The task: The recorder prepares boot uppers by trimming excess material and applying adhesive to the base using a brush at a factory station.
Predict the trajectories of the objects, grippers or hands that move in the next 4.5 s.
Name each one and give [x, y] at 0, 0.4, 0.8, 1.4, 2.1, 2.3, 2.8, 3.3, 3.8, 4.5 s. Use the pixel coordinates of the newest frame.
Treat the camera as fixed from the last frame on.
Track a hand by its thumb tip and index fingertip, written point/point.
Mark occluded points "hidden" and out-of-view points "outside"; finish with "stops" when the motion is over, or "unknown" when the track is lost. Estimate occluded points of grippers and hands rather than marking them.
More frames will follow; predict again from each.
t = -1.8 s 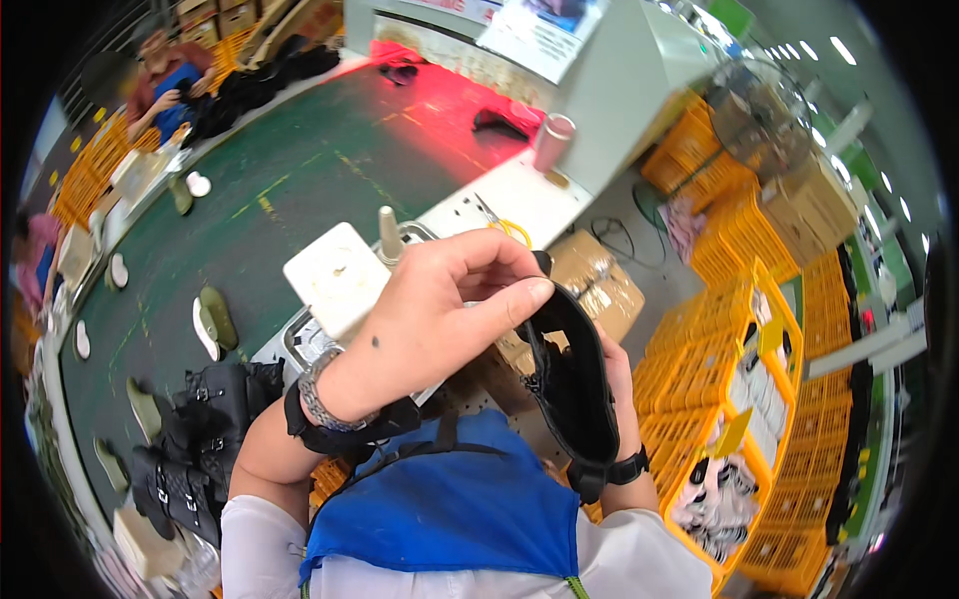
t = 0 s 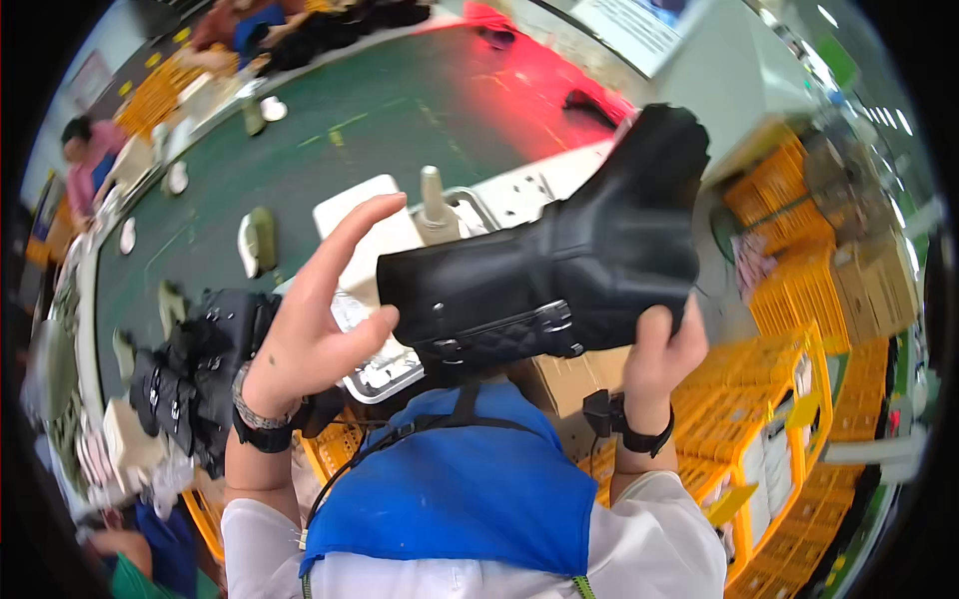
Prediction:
black buckled boot upper: [554, 277] [361, 320] [347, 335] [249, 414] [257, 417] [275, 410] [302, 406] [296, 402] [311, 368] [327, 356]
wooden glue brush: hidden hidden hidden [406, 302] [441, 298] [445, 301] [412, 254] [407, 281] [386, 242] [395, 235]
left hand: [404, 323]/[392, 205] [419, 421]/[305, 315] [382, 412]/[316, 324] [231, 420]/[266, 374] [239, 445]/[271, 406] [275, 426]/[308, 382] [304, 416]/[331, 365] [298, 431]/[312, 375] [306, 386]/[311, 322] [312, 404]/[318, 302]
right hand: [641, 309]/[649, 295] [380, 429]/[370, 407] [330, 414]/[287, 408] [423, 295]/[425, 276] [433, 293]/[440, 295] [439, 297]/[446, 296] [429, 232]/[406, 250] [386, 283]/[384, 282] [364, 247]/[378, 256] [382, 229]/[398, 249]

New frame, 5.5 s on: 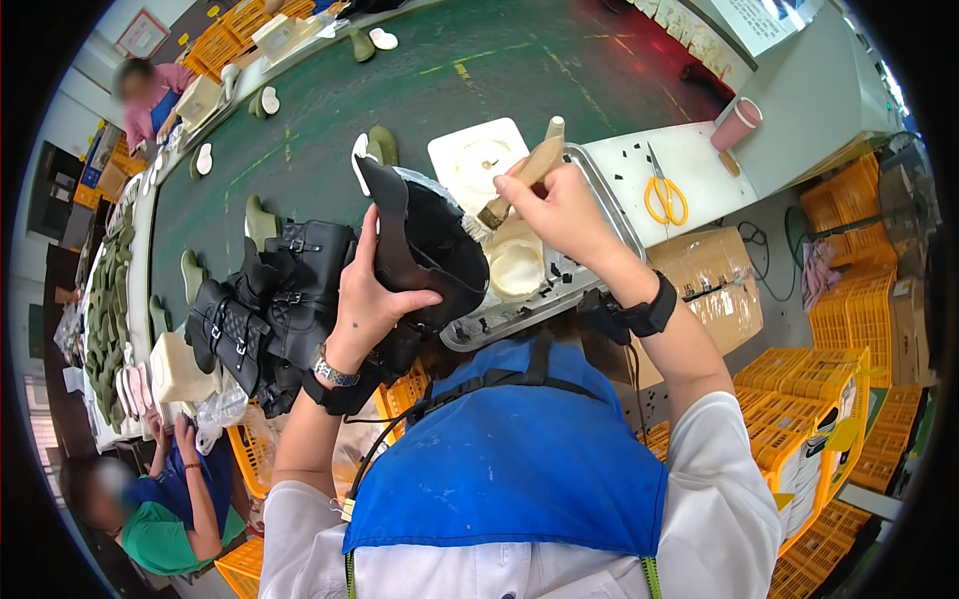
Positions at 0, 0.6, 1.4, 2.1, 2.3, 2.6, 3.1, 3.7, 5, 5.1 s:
black buckled boot upper: [423, 270] [424, 269] [377, 284] [395, 247] [394, 250] [395, 244] [389, 246] [399, 274] [376, 169] [369, 170]
wooden glue brush: [520, 181] [515, 172] [540, 245] [575, 193] [531, 154] [514, 203] [500, 201] [516, 189] [470, 219] [456, 223]
left hand: [440, 299]/[375, 205] [434, 303]/[383, 209] [380, 303]/[363, 247] [413, 287]/[372, 232] [414, 290]/[385, 242] [408, 285]/[365, 237] [403, 281]/[357, 227] [366, 255]/[344, 227] [428, 222]/[381, 171] [434, 220]/[395, 171]
right hand: [499, 188]/[510, 202] [502, 169]/[502, 175] [529, 246]/[540, 256] [569, 183]/[562, 198] [528, 141]/[516, 153] [491, 210]/[497, 207] [481, 211]/[485, 207] [495, 195]/[499, 202] [447, 247]/[454, 236] [440, 255]/[442, 244]

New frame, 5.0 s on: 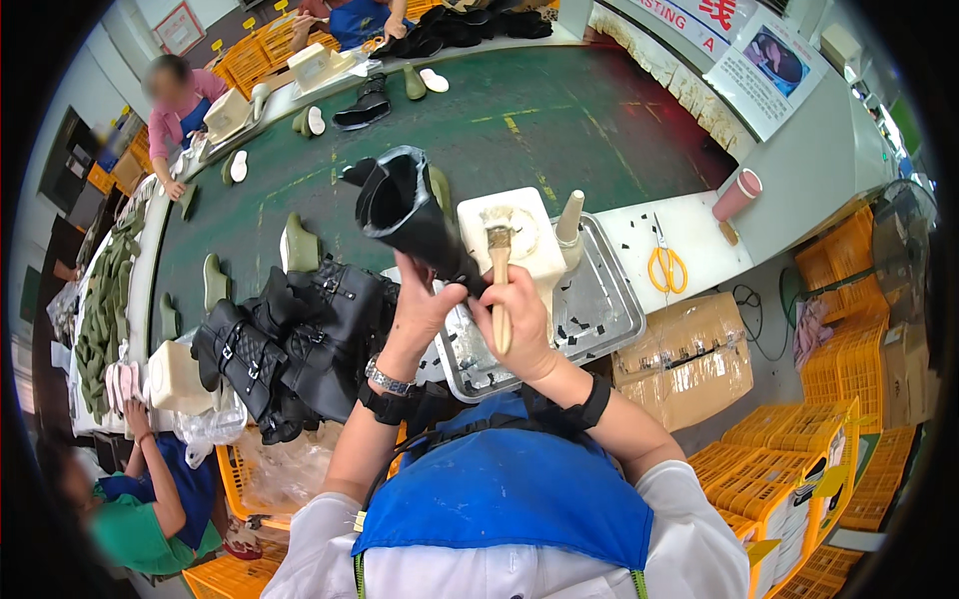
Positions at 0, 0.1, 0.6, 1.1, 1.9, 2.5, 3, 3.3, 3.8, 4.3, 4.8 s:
black buckled boot upper: [420, 225] [413, 224] [408, 312] [434, 356] [440, 372] [433, 367] [420, 368] [417, 371] [408, 363] [362, 231] [372, 158]
wooden glue brush: [501, 282] [488, 285] [602, 199] [492, 210] [473, 243] [519, 232] [521, 244] [538, 250] [593, 234] [645, 256] [675, 300]
left hand: [464, 281]/[420, 226] [469, 280]/[433, 227] [398, 308]/[396, 268] [422, 366]/[434, 302] [424, 382]/[438, 328] [405, 371]/[414, 327] [386, 381]/[404, 333] [377, 397]/[383, 334] [361, 396]/[361, 335] [318, 231]/[343, 215] [387, 160]/[369, 145]
right hand: [476, 304]/[486, 296] [469, 311]/[475, 302] [601, 210]/[585, 189] [469, 215]/[476, 223] [460, 257]/[478, 255] [496, 253]/[505, 252] [505, 252]/[503, 251] [524, 247]/[520, 256] [600, 210]/[579, 228] [660, 241]/[644, 248] [691, 288]/[677, 292]

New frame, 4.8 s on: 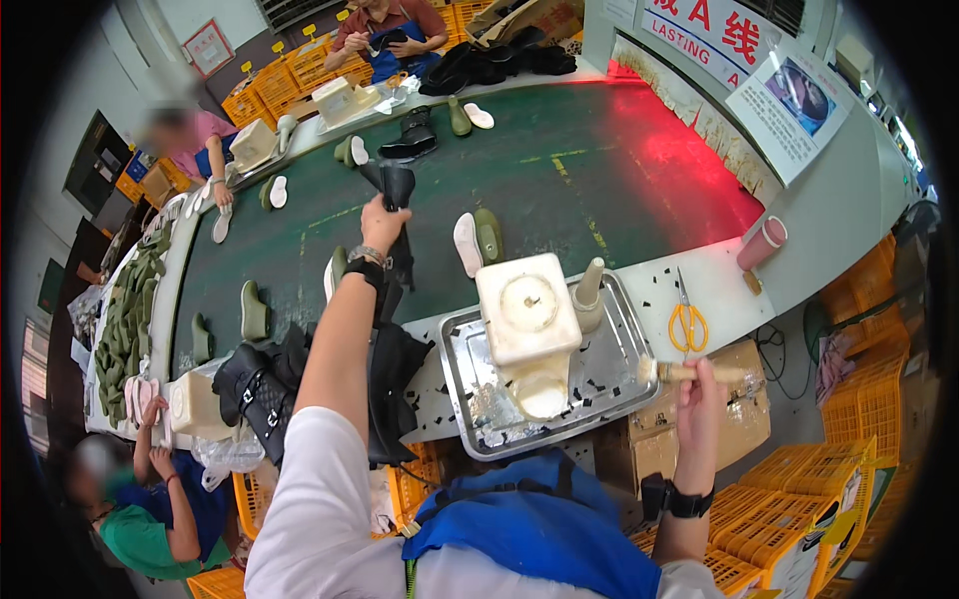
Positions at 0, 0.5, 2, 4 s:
black buckled boot upper: [393, 210] [419, 241] [438, 241] [438, 241]
wooden glue brush: [689, 373] [701, 389] [613, 347] [584, 375]
left hand: [407, 215]/[389, 198] [436, 265]/[423, 246] [247, 404]/[251, 408] unknown
right hand: [706, 361]/[691, 365] [714, 377]/[701, 381] [629, 329]/[617, 344] [576, 353]/[579, 373]

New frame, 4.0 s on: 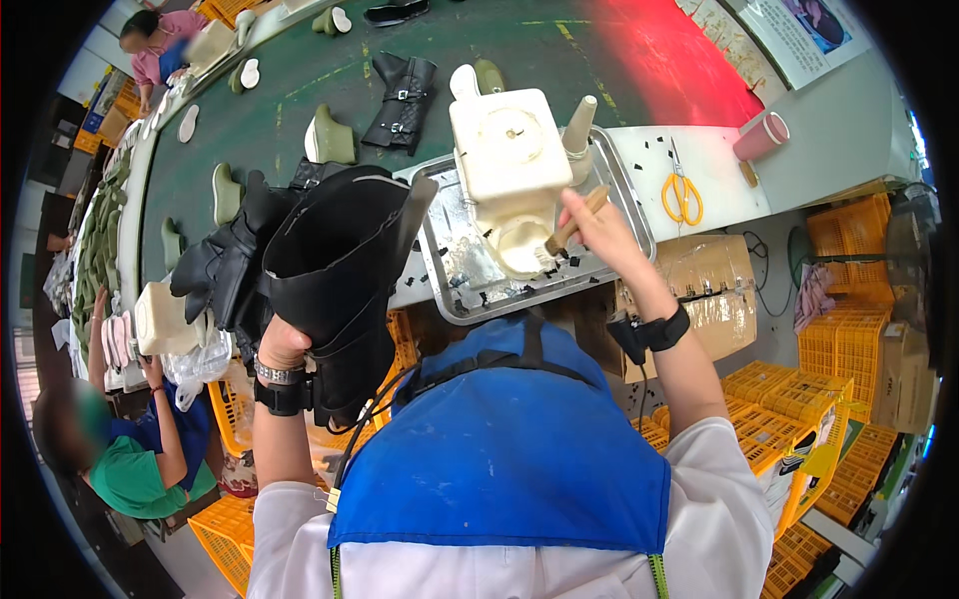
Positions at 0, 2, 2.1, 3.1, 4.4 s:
wooden glue brush: [572, 225] [500, 186] [497, 180] [539, 161] [545, 172]
black buckled boot upper: hidden [433, 327] [438, 327] [466, 277] [445, 213]
right hand: [563, 198]/[567, 223] [486, 193]/[500, 196] [482, 188]/[502, 195] [523, 171]/[538, 173] [527, 173]/[532, 177]

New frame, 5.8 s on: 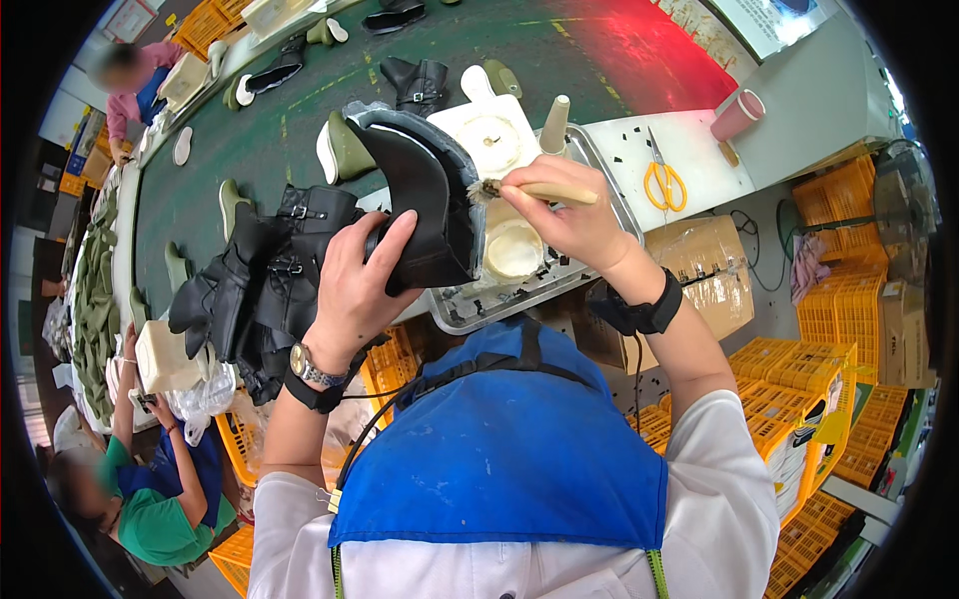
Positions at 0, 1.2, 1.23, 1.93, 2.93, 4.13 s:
wooden glue brush: [532, 192] [557, 197] [556, 184] [475, 195] [503, 198] [572, 212]
black buckled boot upper: [423, 207] [392, 327] [396, 328] [403, 337] hidden [328, 168]
left hand: [408, 280]/[409, 214] [303, 308]/[338, 270] [314, 303]/[347, 264] [329, 329]/[355, 277] unknown
right hand: [512, 191]/[514, 188] [540, 201]/[539, 208] [540, 183]/[535, 192] [449, 210]/[453, 207] [478, 201]/[478, 204] [562, 199]/[549, 203]

